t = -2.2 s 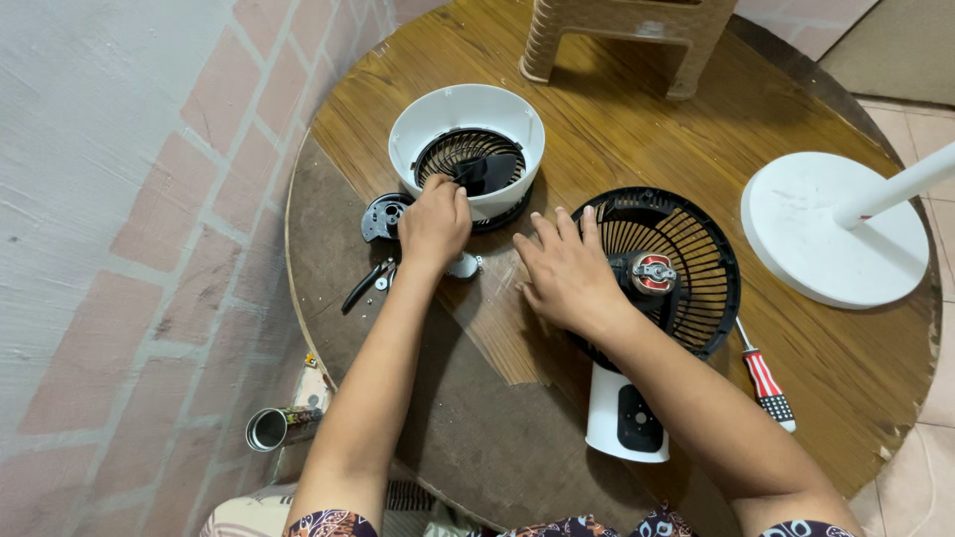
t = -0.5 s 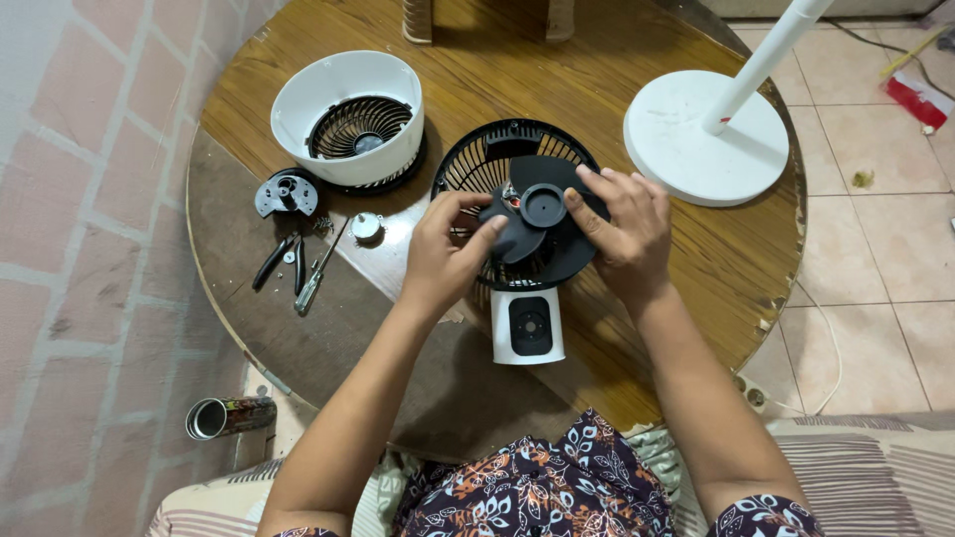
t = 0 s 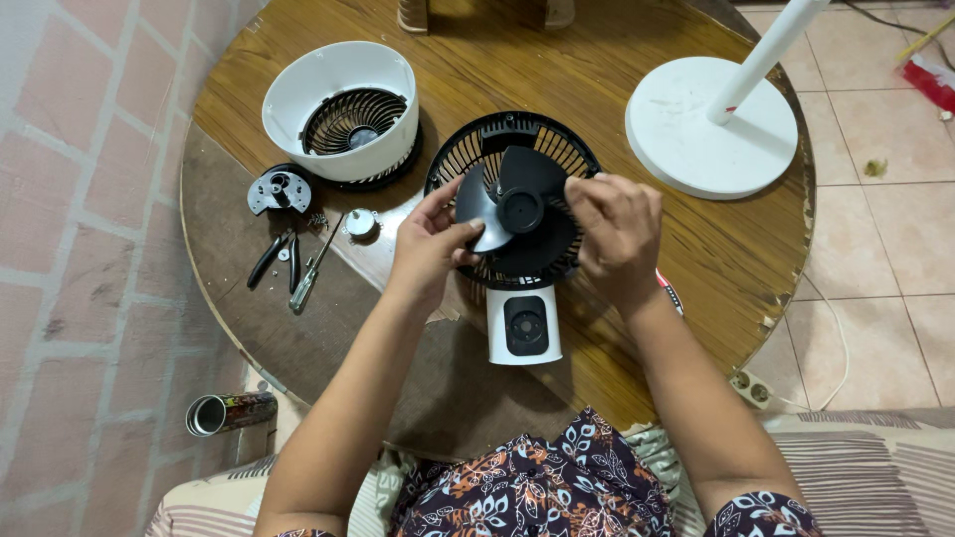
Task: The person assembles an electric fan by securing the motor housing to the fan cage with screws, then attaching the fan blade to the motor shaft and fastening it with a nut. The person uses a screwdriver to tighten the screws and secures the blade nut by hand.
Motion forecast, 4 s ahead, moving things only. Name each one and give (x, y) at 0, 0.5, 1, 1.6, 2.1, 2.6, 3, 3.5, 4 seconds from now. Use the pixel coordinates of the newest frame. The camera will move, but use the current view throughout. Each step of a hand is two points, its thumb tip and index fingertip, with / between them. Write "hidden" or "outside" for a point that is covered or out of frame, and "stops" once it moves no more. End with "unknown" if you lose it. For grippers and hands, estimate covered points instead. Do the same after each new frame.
black three-blade fan propeller: (519, 210) (518, 246) (504, 243) (439, 217) (443, 208) (446, 209) (440, 202) (445, 209) (450, 217)
black fan cage with motor and white housing: (513, 201) (513, 201) (513, 201) (516, 200) (509, 210) (506, 259) (508, 268) stops
left hand: (476, 224)/(466, 182) (481, 215)/(485, 197) (517, 281)/(494, 220) (457, 239)/(425, 196) (461, 233)/(430, 189) (463, 232)/(435, 189) (459, 223)/(431, 184) (463, 231)/(435, 190) (471, 248)/(441, 196)
right hand: (591, 205)/(567, 178) (557, 220)/(555, 182) (548, 224)/(546, 204) (529, 192)/(524, 172) (517, 202)/(512, 197) (517, 253)/(517, 242) (519, 264)/(516, 255) (515, 267)/(515, 256) (544, 258)/(534, 223)

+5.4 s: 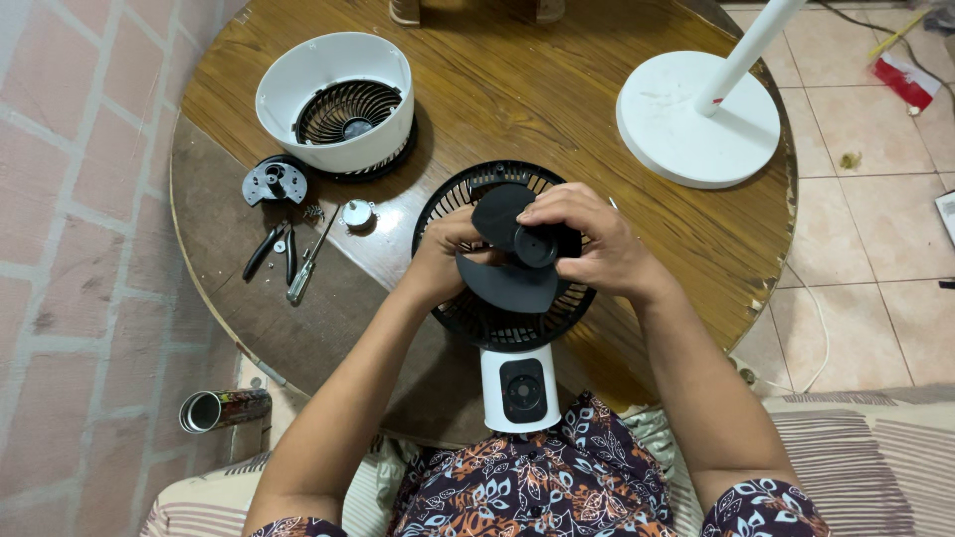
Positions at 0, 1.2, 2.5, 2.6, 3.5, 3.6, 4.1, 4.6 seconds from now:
black three-blade fan propeller: (531, 246) (522, 254) (518, 251) (516, 251) (510, 242) (513, 239) (511, 235) (513, 224)
left hand: (505, 258)/(509, 237) (470, 271)/(498, 250) (468, 229)/(447, 188) (468, 227)/(432, 181) (484, 238)/(438, 177) (442, 206)/(434, 173) (411, 209)/(413, 180) (419, 230)/(422, 211)
right hand: (556, 261)/(529, 222) (551, 266)/(515, 230) (545, 267)/(508, 227) (543, 267)/(508, 227) (528, 265)/(506, 211) (540, 278)/(525, 211) (602, 218)/(598, 209) (590, 214)/(588, 204)

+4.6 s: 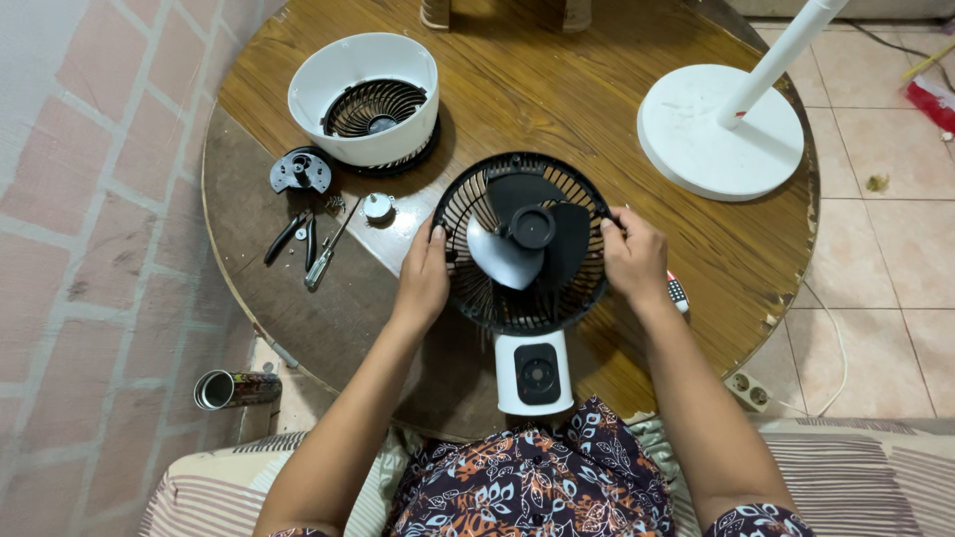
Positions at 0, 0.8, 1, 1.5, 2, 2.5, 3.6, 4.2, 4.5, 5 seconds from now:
black three-blade fan propeller: (530, 228) (542, 164) (516, 97) stops
black fan cage with motor and white housing: (522, 246) (531, 188) (516, 159) stops
black notched mounting plate: (300, 172) (300, 172) (300, 172) (300, 172) (302, 180) (304, 179) (373, 245) (420, 282) stops
small round silver motor: (378, 207) (378, 207) (378, 207) (378, 207) (372, 213) (374, 219) (432, 250) (461, 292) stops
left hand: (436, 230)/(440, 211) (455, 181)/(443, 157) (437, 193)/(430, 172) (315, 214)/(305, 204) (312, 197)/(288, 181) (319, 187)/(304, 174) (377, 256)/(366, 241) (409, 286)/(421, 262) (382, 268)/(425, 259) (406, 265)/(425, 256)
right hand: (607, 221)/(605, 211) (612, 170)/(615, 153) (617, 173)/(626, 152) (408, 274)/(402, 243) (382, 244)/(375, 220) (384, 239)/(369, 198) (431, 267)/(432, 235) (463, 310)/(458, 266) (461, 306)/(454, 272) (462, 309)/(469, 278)

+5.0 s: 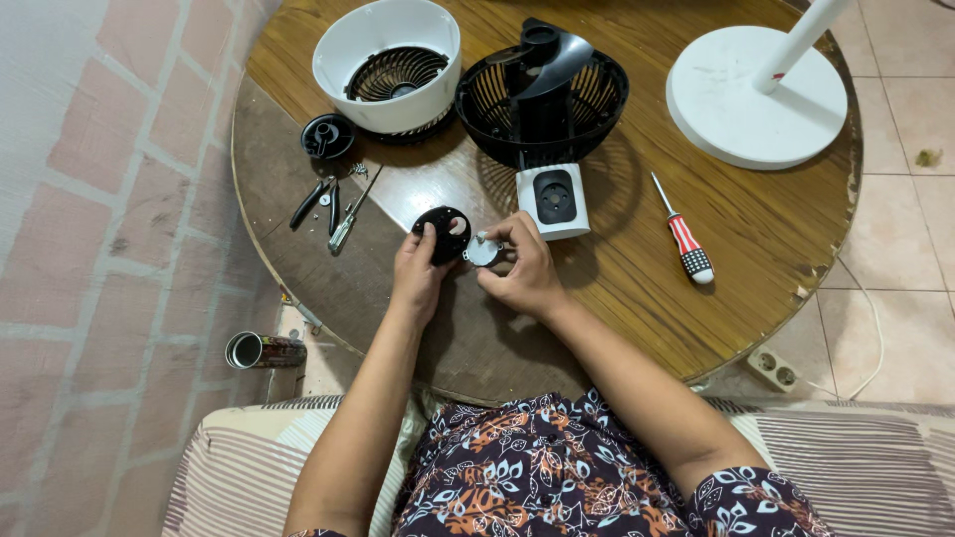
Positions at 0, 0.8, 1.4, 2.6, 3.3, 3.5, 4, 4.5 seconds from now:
black notched mounting plate: (442, 234) (441, 237) (443, 237) (440, 243) (444, 249) (443, 248) (445, 248) (440, 254)
small round silver motor: (482, 249) (462, 236) (456, 240) (454, 245) (453, 253) (453, 250) (452, 245) (438, 249)
left hand: (426, 225)/(444, 217) (430, 239)/(436, 228) (434, 241)/(440, 226) (441, 245)/(428, 224) (451, 264)/(426, 245) (454, 262)/(428, 243) (423, 246)/(405, 232) (300, 235)/(294, 230)
right hand: (480, 267)/(487, 236) (461, 257)/(465, 226) (459, 257)/(454, 224) (456, 264)/(455, 218) (477, 258)/(444, 228) (482, 260)/(447, 228) (472, 259)/(454, 231) (413, 244)/(401, 224)

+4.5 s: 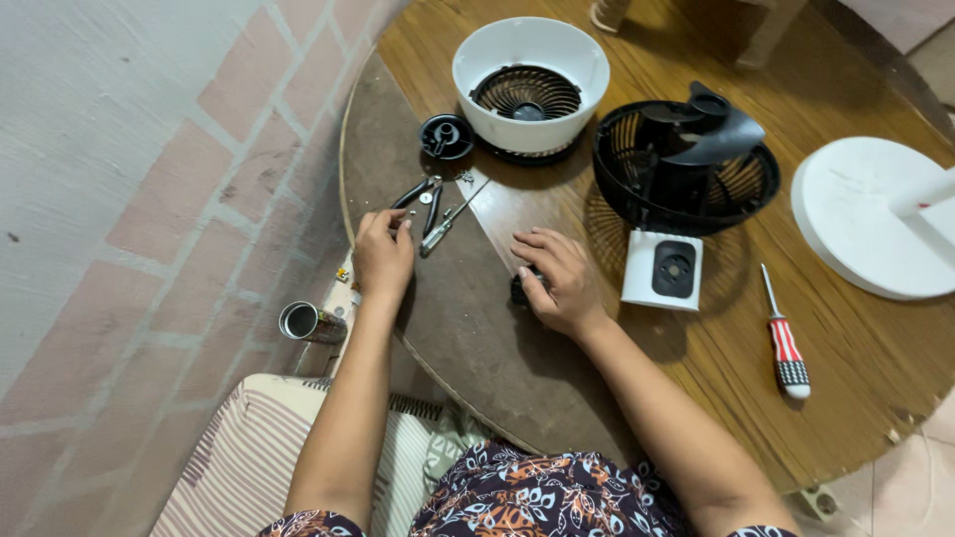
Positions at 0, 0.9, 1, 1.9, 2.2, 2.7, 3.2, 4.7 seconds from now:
screwdriver with stars-and-stripes handle: (783, 342) (783, 342) (783, 342) (783, 342) (770, 311) (749, 326) (727, 301) (651, 305)
left hand: (405, 223)/(400, 216) (403, 213)/(401, 214) (391, 206)/(390, 210) (602, 264)/(605, 253) (678, 294)/(688, 284) (682, 290)/(687, 279) (602, 244)/(608, 244) (543, 229)/(553, 222)
right hand: (523, 271)/(518, 248) (536, 247)/(524, 236) (541, 249)/(529, 237) (690, 290)/(695, 277) (761, 320)/(784, 304) (755, 339)/(783, 324) (744, 315)/(746, 296) (656, 323)/(661, 292)

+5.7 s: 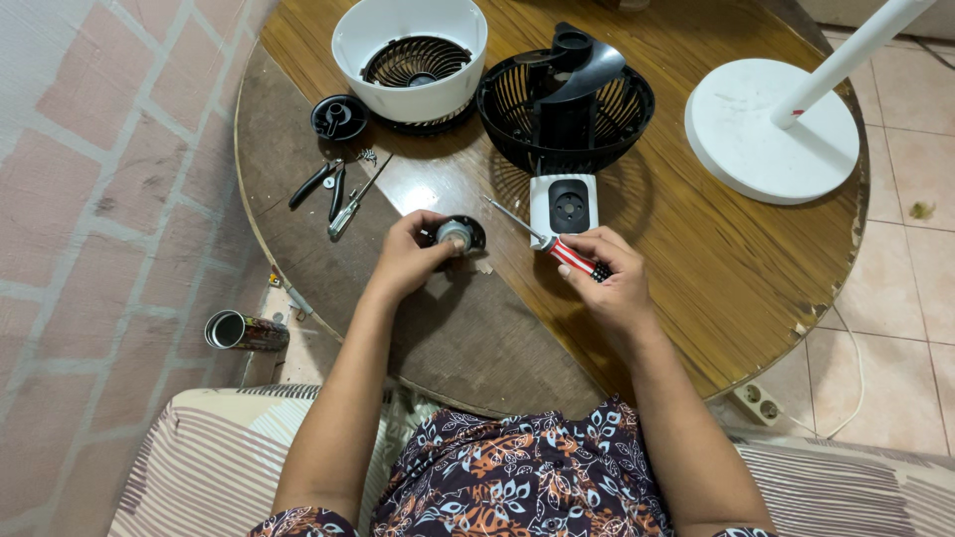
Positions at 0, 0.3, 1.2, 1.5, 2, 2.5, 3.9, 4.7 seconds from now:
black notched mounting plate: (461, 236) (449, 210) (457, 204) (461, 199) (465, 199) (471, 197) (464, 213) (471, 223)
small round silver motor: (454, 236) (439, 212) (455, 213) (462, 213) (466, 215) (469, 214) (462, 225) (471, 229)
screwdriver with stars-and-stripes handle: (570, 258) (565, 261) (544, 268) (540, 267) (536, 272) (541, 275) (532, 293) (540, 266)
left hand: (455, 244)/(448, 225) (438, 214)/(438, 196) (455, 212)/(442, 201) (470, 217)/(450, 206) (473, 223)/(453, 208) (477, 222)/(456, 208) (465, 226)/(448, 218) (475, 226)/(460, 221)
right hand: (564, 269)/(562, 240) (560, 273)/(558, 246) (543, 280)/(536, 257) (544, 281)/(535, 257) (540, 272)/(528, 265) (539, 288)/(544, 268) (526, 278)/(521, 275) (542, 272)/(542, 265)

